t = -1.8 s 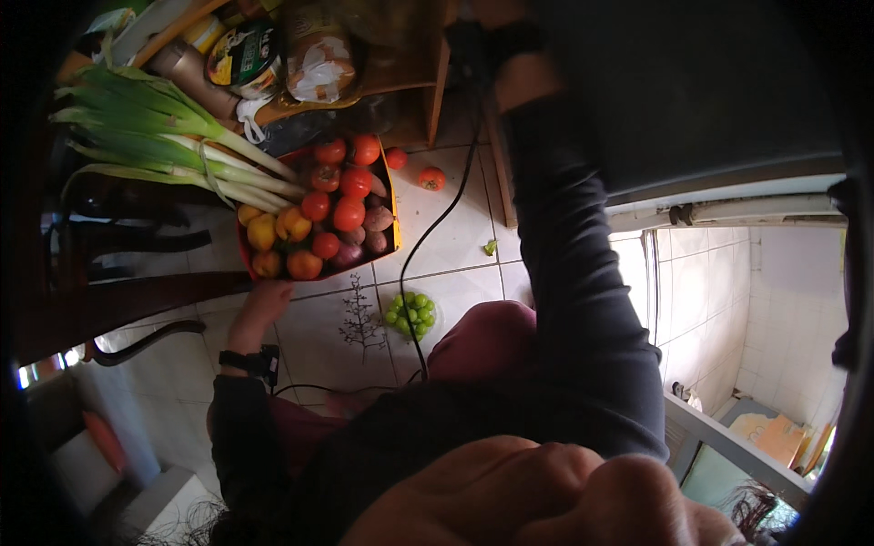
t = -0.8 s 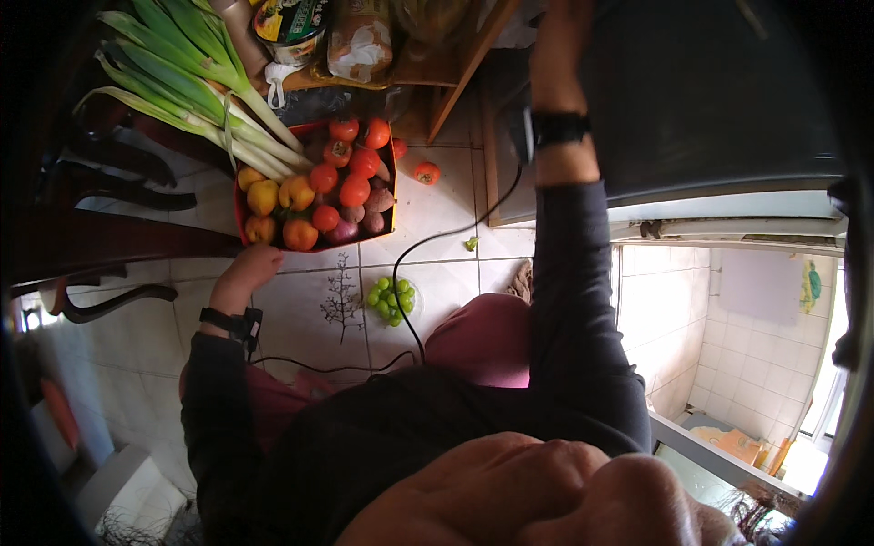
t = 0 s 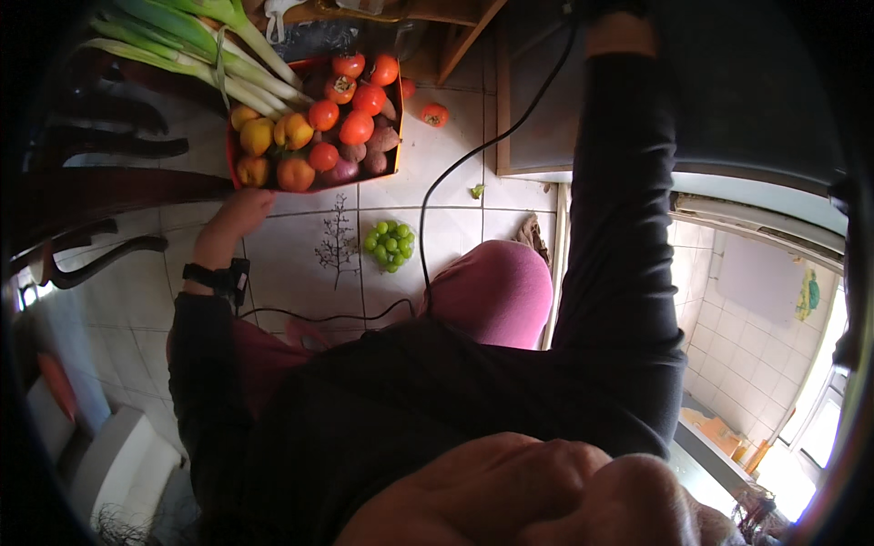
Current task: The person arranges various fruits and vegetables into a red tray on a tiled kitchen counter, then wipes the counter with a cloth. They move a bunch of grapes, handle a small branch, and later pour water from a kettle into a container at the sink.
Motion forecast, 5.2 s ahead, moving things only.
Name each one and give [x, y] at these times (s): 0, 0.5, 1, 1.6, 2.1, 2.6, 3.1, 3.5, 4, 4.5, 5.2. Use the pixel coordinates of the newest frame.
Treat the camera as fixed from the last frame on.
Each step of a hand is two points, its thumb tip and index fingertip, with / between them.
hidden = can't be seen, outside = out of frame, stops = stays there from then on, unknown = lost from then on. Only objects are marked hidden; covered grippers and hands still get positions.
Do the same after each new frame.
orange persimmon: [433, 115] [433, 115] [423, 109] [414, 95] [364, 170] [367, 160] stops
red persimmon: [407, 89] [407, 89] [407, 89] [371, 128] [337, 171] stops
small green scrap: [477, 191] [477, 191] [477, 191] [477, 191] [477, 191] [477, 191] [477, 191] [474, 194] [447, 191] hidden hidden
bare grape stem: [337, 243] [337, 243] [337, 243] [337, 243] [337, 243] [337, 243] [337, 243] [337, 243] [346, 255] [373, 235] [323, 221]
left hand: [272, 203]/[272, 201] [268, 206]/[270, 197] [264, 213]/[267, 200] [266, 213]/[269, 202] [301, 209]/[310, 199] [313, 205]/[321, 192] [328, 244]/[326, 226] [331, 249]/[313, 226] [352, 237]/[357, 235] [376, 206]/[391, 193] [333, 183]/[350, 183]
right hand: outside [491, 54]/[490, 42] [416, 121]/[417, 98] [401, 105]/[408, 82] [367, 193]/[336, 185] [377, 194]/[366, 166] [413, 185]/[405, 153] [471, 200]/[470, 182] [448, 197]/[446, 189] [396, 199]/[391, 190] [493, 263]/[518, 240]

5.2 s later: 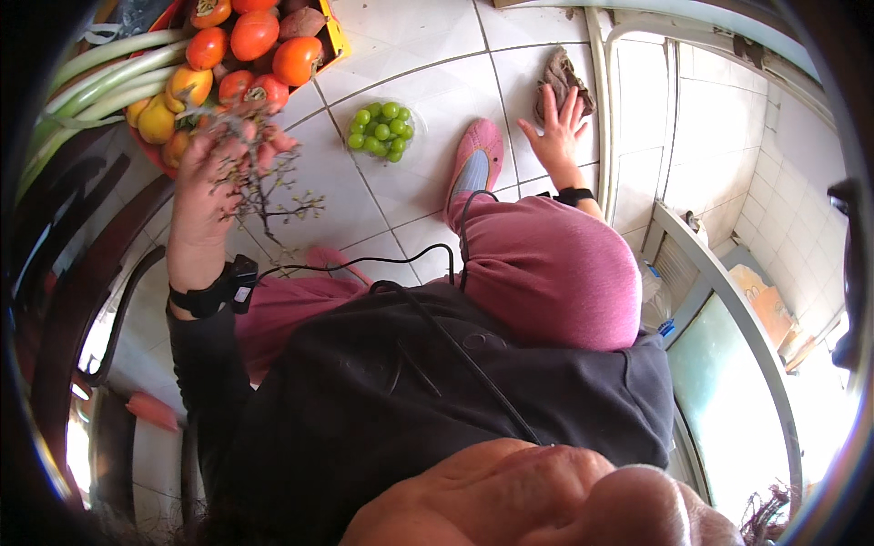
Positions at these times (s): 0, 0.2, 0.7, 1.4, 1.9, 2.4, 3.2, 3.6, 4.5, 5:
bare grape stem: [259, 177] [244, 182] [234, 192] [221, 212] [216, 205] [225, 197] [224, 196] [236, 170] [288, 112] [271, 138]
brown cleaning rag: [563, 82] [574, 68] [466, 27] outside outside outside outside [381, 51] [415, 79] [409, 89]
clear bowl of green grapes: [382, 131] [382, 131] [382, 131] [382, 131] [382, 131] [382, 131] [382, 131] [382, 131] [382, 131] [345, 160]
left hand: [242, 130]/[271, 110] [221, 143]/[244, 116] [216, 153]/[239, 132] [186, 171]/[217, 152] [190, 171]/[211, 146] [177, 163]/[218, 138] [188, 169]/[209, 142] [203, 131]/[219, 114] [206, 15]/outside [176, 47]/[200, 5]
right hand: [521, 114]/[547, 81] [540, 83]/[562, 60] [456, 64]/[463, 38] [391, 7]/outside outside [380, 7]/outside [350, 13]/outside [413, 64]/[388, 59] [440, 66]/[430, 46] [385, 142]/[371, 121]

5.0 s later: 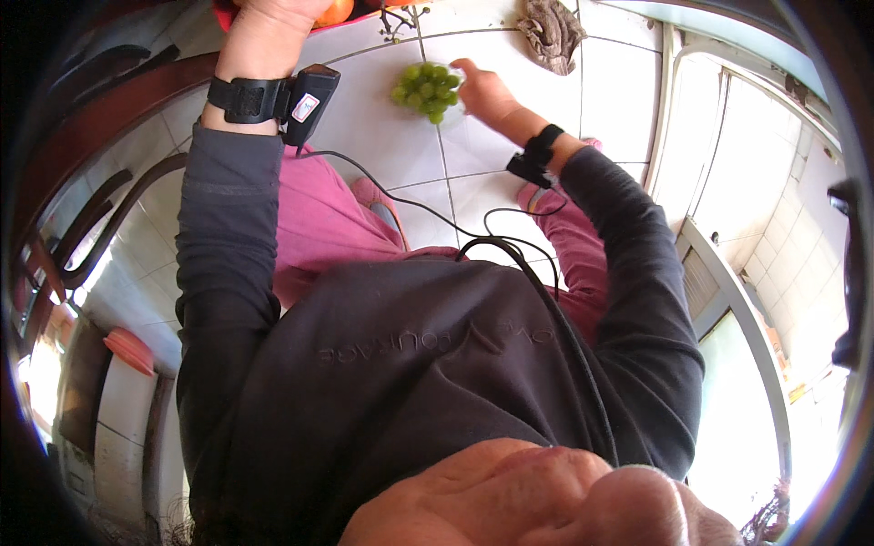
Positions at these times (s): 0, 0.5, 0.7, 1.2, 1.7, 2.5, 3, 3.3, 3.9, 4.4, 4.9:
bare grape stem: [400, 18] [386, 19] [384, 21] [380, 18] [380, 21] [395, 15] [392, 6] outside outside outside [396, 31]
brown cleaning rag: [550, 33] [550, 33] [552, 8] [439, 36] [558, 26] [594, 32] [468, 74] [493, 84] [605, 120] [572, 93] [520, 60]
clear bowl of green grapes: [427, 90] [372, 91] stops
right hand: [463, 89]/[452, 67] [502, 35]/[518, 2] [529, 25]/outside [424, 70]/[412, 46] [533, 43]/[536, 19] [574, 41]/[587, 26] [461, 108]/[444, 86] [483, 121]/[469, 97] [578, 118]/[600, 113] [626, 42]/[636, 33] [489, 70]/[484, 49]

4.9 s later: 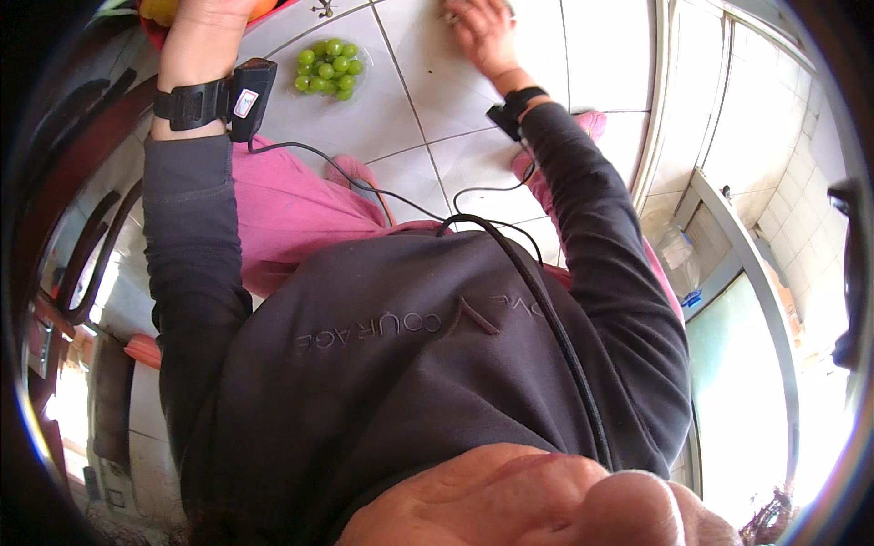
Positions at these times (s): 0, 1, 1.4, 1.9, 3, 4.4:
bare grape stem: [325, 8] outside outside outside outside outside
brown cleaning rag: [475, 11] outside [607, 98] [568, 49] [436, 3] [437, 27]
clear bowl of green grapes: [329, 68] [329, 68] [329, 68] [329, 68] [329, 68] outside
right hand: [458, 26]/[449, 5] [434, 22]/outside [592, 89]/[609, 91] [540, 62]/[568, 48] [420, 39]/[410, 10] outside

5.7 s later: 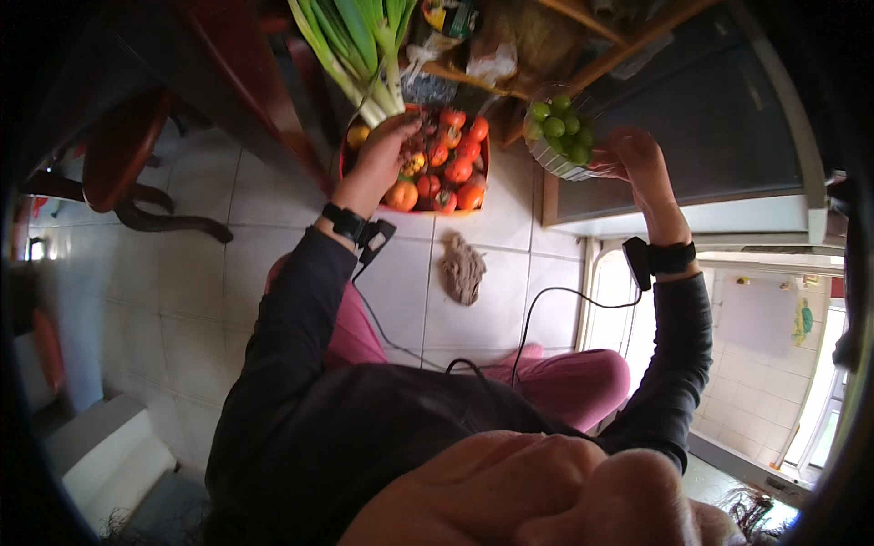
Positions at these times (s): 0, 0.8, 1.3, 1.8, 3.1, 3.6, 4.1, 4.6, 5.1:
bare grape stem: [426, 145] [424, 142] [437, 135] [422, 139] hidden [415, 174] [410, 165] [438, 247] [506, 326]
brown cleaning rag: [462, 268] [462, 268] [462, 268] [462, 268] [486, 245] [492, 266] [527, 234] [431, 263] [448, 308]
left hand: [416, 126]/[420, 119] [417, 122]/[420, 117] [430, 129]/[436, 120] [416, 126]/[423, 121] [404, 132]/[413, 127] [413, 136]/[419, 132] [406, 147]/[412, 138] [427, 209]/[432, 194] [494, 311]/[498, 304]

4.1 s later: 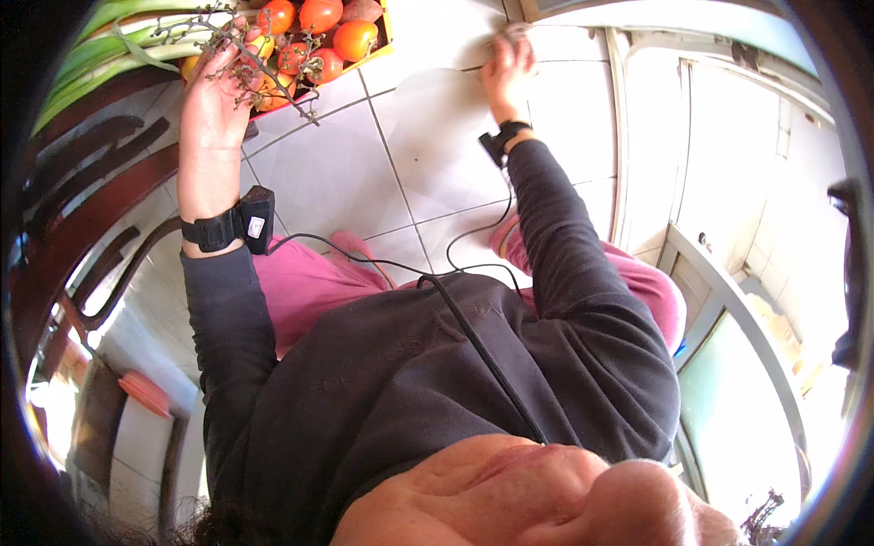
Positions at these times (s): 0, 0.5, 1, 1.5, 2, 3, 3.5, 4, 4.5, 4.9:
bare grape stem: [253, 57] [270, 207] [467, 240] [456, 295] [210, 518] outside outside outside outside [251, 536]
brown cleaning rag: [509, 41] [386, 122] [409, 190] [591, 247] [677, 452] hidden hidden outside hidden [99, 496]
left hand: [226, 49]/[236, 26] [221, 167]/[234, 121] [441, 220]/[449, 201] [432, 276]/[442, 257] [177, 512]/[177, 491] outside outside outside outside [265, 545]/[263, 539]
right hand: [490, 62]/[492, 42] [394, 154]/[370, 137] [423, 165]/[410, 183] [620, 208]/[575, 195] [723, 364]/[671, 366] unknown

